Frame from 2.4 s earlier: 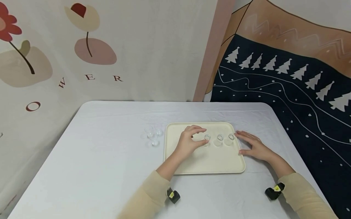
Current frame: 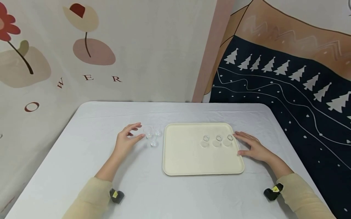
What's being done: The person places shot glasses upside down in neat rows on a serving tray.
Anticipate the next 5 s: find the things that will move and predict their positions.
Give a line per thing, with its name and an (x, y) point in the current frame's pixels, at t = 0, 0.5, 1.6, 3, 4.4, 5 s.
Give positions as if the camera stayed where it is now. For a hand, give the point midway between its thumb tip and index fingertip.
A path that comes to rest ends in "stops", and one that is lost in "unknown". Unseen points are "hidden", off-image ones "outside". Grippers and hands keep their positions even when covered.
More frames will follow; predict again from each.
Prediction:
clear shot glass: (149, 132) (149, 132) (148, 133) (142, 129) (167, 129) (177, 134)
left hand: (137, 130) (139, 131) (142, 136) (139, 133) (159, 131) (171, 132)

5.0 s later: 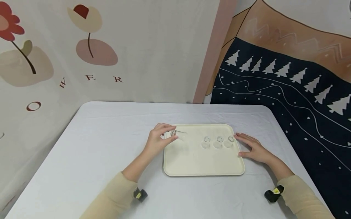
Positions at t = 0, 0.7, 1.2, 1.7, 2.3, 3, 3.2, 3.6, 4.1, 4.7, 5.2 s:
clear shot glass: (178, 134) (189, 140) (193, 143) stops
left hand: (172, 133) (186, 137) (191, 140) (192, 140) (190, 141) (175, 140) (170, 140) (159, 140) (150, 138) (149, 139) (149, 143)

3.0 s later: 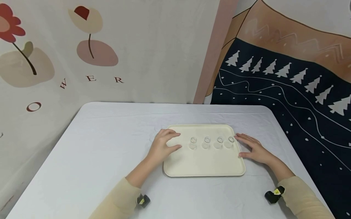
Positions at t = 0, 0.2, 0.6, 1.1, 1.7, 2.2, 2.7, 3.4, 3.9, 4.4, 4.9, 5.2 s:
clear shot glass: (154, 142) (154, 142) (154, 142) (154, 142) (154, 142) (154, 141) (153, 142) (152, 141) (155, 139) (158, 140) (167, 141) (170, 142)
left hand: (176, 141) (171, 141) (160, 141) (151, 139) (149, 140) (149, 143) (150, 145) (149, 144) (149, 142) (154, 139) (161, 139) (166, 138)

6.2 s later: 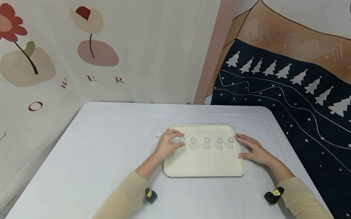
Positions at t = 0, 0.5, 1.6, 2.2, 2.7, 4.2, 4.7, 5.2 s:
left hand: (180, 140) (181, 141) (166, 136) (156, 130) (153, 129) (154, 134) stops

